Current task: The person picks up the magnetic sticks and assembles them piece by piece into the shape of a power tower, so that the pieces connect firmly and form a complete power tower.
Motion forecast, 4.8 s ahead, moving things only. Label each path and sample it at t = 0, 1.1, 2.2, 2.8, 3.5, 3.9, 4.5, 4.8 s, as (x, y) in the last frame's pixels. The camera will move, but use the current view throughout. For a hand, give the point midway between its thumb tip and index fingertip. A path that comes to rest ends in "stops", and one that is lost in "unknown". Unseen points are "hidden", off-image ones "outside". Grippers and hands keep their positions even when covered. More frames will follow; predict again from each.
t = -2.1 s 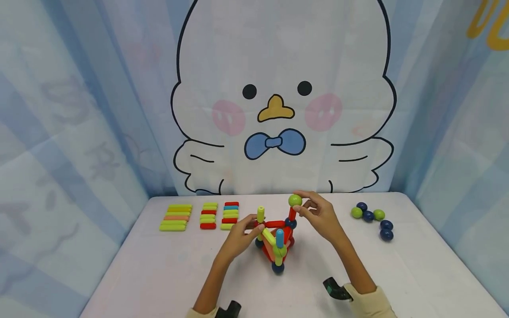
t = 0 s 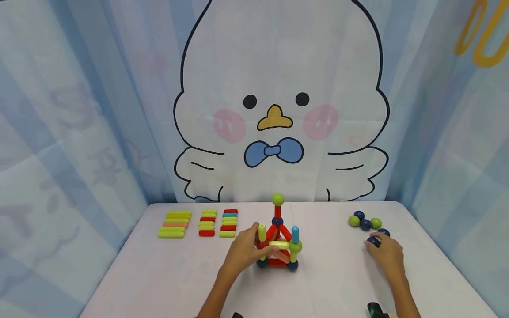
green magnetic ball: (278, 200) (278, 199) (278, 199) (275, 199) (271, 210) stops
dark blue magnetic ball: (374, 242) (305, 218) (298, 222) (299, 219) (306, 218) (306, 218) (307, 215) (301, 213)
dark blue magnetic ball: (384, 232) (384, 232) (384, 232) (383, 233) (382, 233) (376, 236) (325, 221) (296, 229)
left hand: (271, 241) (271, 241) (271, 241) (274, 243) (273, 245) (279, 238) (283, 236) (282, 235)
right hand: (369, 236) (303, 218) (300, 222) (361, 213) (382, 231) (372, 232) (324, 219) (296, 228)

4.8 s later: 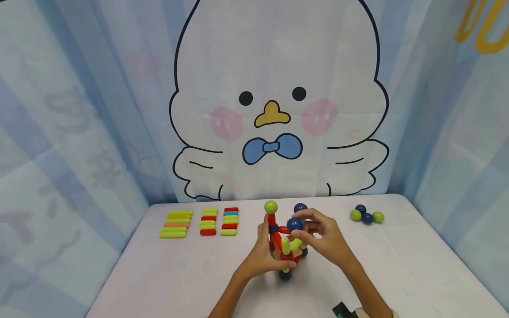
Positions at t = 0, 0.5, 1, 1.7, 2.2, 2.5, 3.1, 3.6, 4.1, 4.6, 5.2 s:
dark blue magnetic ball: (301, 209) (295, 207) stops
dark blue magnetic ball: (295, 225) (282, 230) (277, 228) stops
long lime magnetic stick: (173, 235) (173, 235) (173, 235) (173, 235) (173, 235) (174, 244) (234, 221) (264, 226) (267, 223) stops
left hand: (282, 232) (278, 230) (272, 228) (204, 225) (176, 237) (175, 243) (237, 219) (267, 226) (271, 224) (269, 223) (199, 229)
right hand: (296, 225) (282, 229) (296, 214) (290, 221) stops

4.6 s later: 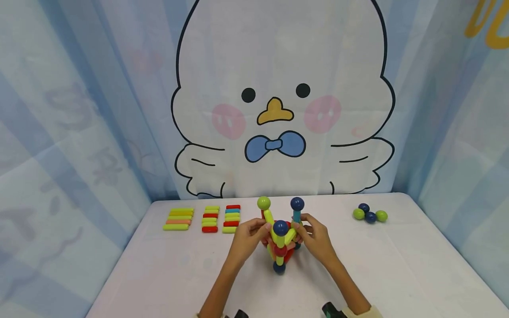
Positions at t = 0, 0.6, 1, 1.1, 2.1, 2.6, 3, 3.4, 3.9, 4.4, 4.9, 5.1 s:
magnetic stick tower: (280, 243) (280, 241) (280, 242) (280, 242) (273, 251) (271, 256) (271, 256) (271, 256) (270, 257) (271, 257) (274, 255) (278, 254)
green magnetic ball: (263, 203) (263, 203) (263, 203) (263, 203) (253, 222) (250, 230) (250, 230) (250, 230) (250, 230) (250, 230) (254, 228) (260, 224)
dark blue magnetic ball: (297, 204) (297, 204) (297, 204) (297, 204) (287, 212) (283, 216) (283, 216) (284, 210) (282, 212) (280, 212) (289, 214) (297, 217)
dark blue magnetic ball: (280, 228) (280, 228) (280, 228) (280, 228) (282, 244) (283, 249) stops
long lime magnetic stick: (270, 222) (271, 224) (271, 224) (271, 224) (267, 243) (266, 251) (266, 250) (266, 250) (266, 250) (266, 250) (267, 250) (270, 247)
long lime magnetic stick: (176, 227) (176, 227) (176, 227) (176, 228) (229, 218) (257, 219) (263, 224) (268, 226) (268, 227) (268, 228) (274, 229) (280, 230)
left hand: (271, 222) (201, 227) (184, 235) (183, 235) (229, 208) (257, 216) (263, 221) (264, 224) (265, 226) (255, 220) (198, 224) (184, 226)
right hand: (295, 221) (295, 220) (295, 220) (294, 221) (286, 230) (282, 232) (283, 231) (283, 229) (281, 230) (281, 234) (286, 238) (290, 248)

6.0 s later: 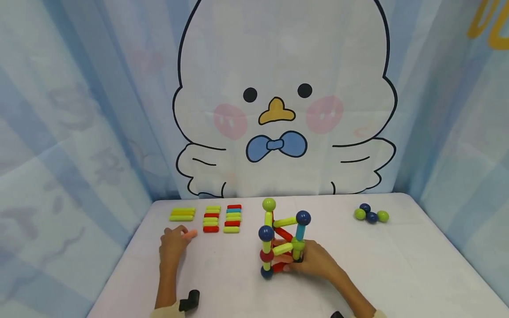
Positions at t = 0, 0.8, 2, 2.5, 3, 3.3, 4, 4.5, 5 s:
magnetic stick tower: (280, 242) (276, 230) (277, 231) (281, 231) (281, 231) (281, 231) (279, 235) (274, 240) (271, 245)
green magnetic ball: (269, 205) (284, 193) (283, 193) (283, 193) (282, 193) (282, 193) (275, 196) (268, 201) (264, 204)
dark blue magnetic ball: (266, 233) (258, 209) (258, 208) (264, 212) (264, 213) (264, 213) (262, 219) (257, 227) (254, 234)
long lime magnetic stick: (269, 220) (271, 210) (273, 207) (276, 208) (275, 209) (275, 209) (271, 214) (265, 218) (262, 222)
long peach magnetic stick: (188, 235) (258, 227) (274, 226) (281, 227) (282, 227) (282, 227) (280, 231) (277, 235) (274, 241)
short lime magnetic stick: (231, 230) (231, 230) (231, 230) (231, 230) (233, 230) (232, 235) (242, 220) (248, 211) (257, 217)
left hand: (194, 233) (259, 225) (275, 224) (234, 216) (232, 232) (234, 238) (245, 213) (247, 207) (255, 214)

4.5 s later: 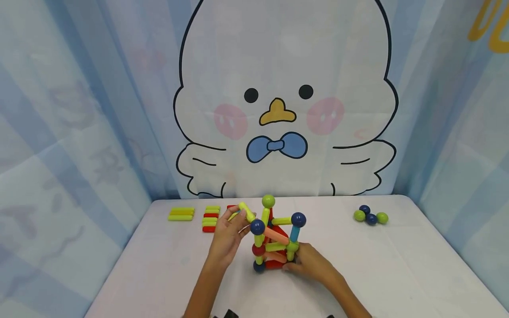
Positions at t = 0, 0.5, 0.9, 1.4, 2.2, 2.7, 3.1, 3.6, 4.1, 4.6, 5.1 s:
green magnetic ball: (268, 201) (263, 205) (263, 206) (263, 205) (263, 205) (263, 205) (263, 205) (263, 205) (262, 205) (260, 206) (255, 213)
dark blue magnetic ball: (298, 220) (294, 223) (294, 224) (293, 224) (293, 224) (290, 227) (288, 228) (290, 227) (292, 224) (294, 218) (292, 214)
dark blue magnetic ball: (257, 227) (253, 235) (252, 234) (252, 235) (252, 235) (252, 235) (252, 235) (254, 235) (256, 234) (263, 236) (274, 242)
short lime magnetic stick: (247, 212) (257, 218) (258, 220) (259, 218) (259, 218) (259, 218) (259, 218) (259, 218) (260, 218) (262, 219) (263, 227)
short red magnetic stick: (209, 230) (209, 230) (209, 230) (214, 232) (220, 234) (254, 216) (267, 222) (272, 230) (274, 229) (280, 226) (283, 227)
left hand: (247, 207) (255, 215) (255, 216) (225, 223) (224, 236) (256, 219) (269, 225) (272, 230) (239, 211) (236, 227) (237, 229)
right hand: (284, 259) (280, 263) (280, 265) (284, 251) (286, 246) (287, 249) (287, 242) (286, 248) (287, 246) (288, 236) (288, 233)

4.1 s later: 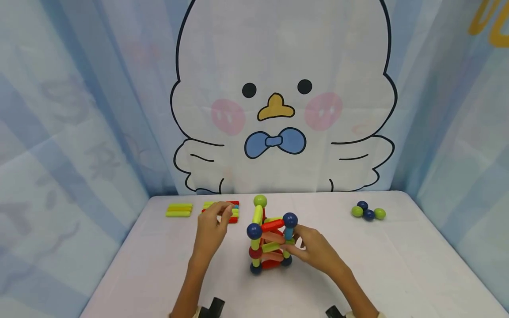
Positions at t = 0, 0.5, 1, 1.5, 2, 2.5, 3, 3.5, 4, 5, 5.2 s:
green magnetic ball: (260, 201) (258, 202) (253, 210) (254, 210) (254, 210) (254, 210) (254, 210) (257, 210) stops
dark blue magnetic ball: (290, 220) (293, 215) (290, 210) (290, 209) (290, 209) (290, 209) (290, 209) (293, 211) (293, 211) (294, 218) (295, 217)
dark blue magnetic ball: (254, 231) (262, 232) (272, 238) (274, 237) (274, 237) (274, 237) (274, 237) (274, 237) (274, 237) (269, 239) (269, 240)
long peach magnetic stick: (273, 237) (278, 235) (284, 234) (285, 233) (285, 233) (285, 233) (285, 233) (287, 234) (286, 235) (283, 239) (284, 239)
short lime magnetic stick: (258, 215) (260, 215) (261, 223) stops
short red magnetic stick: (272, 225) (278, 223) (281, 224) (282, 222) (282, 222) (282, 222) (282, 222) (285, 223) (284, 223) (282, 228) (283, 228)
short red magnetic stick: (232, 220) (231, 221) (233, 223) (243, 200) (253, 192) (272, 207) (272, 212) (275, 211) stops
short lime magnetic stick: (206, 222) (206, 222) (206, 222) (206, 222) (206, 222) (206, 222) (206, 222) (208, 221) (210, 221) (249, 193) (256, 196)
left hand: (237, 208) (234, 223) (236, 225) (246, 202) (258, 194) (274, 203) (272, 201) (232, 201) (213, 220) (253, 192) (259, 194)
right hand: (285, 242) (286, 232) (286, 229) (287, 228) (287, 228) (287, 227) (288, 227) (290, 231) (289, 249) (282, 251) (283, 252)

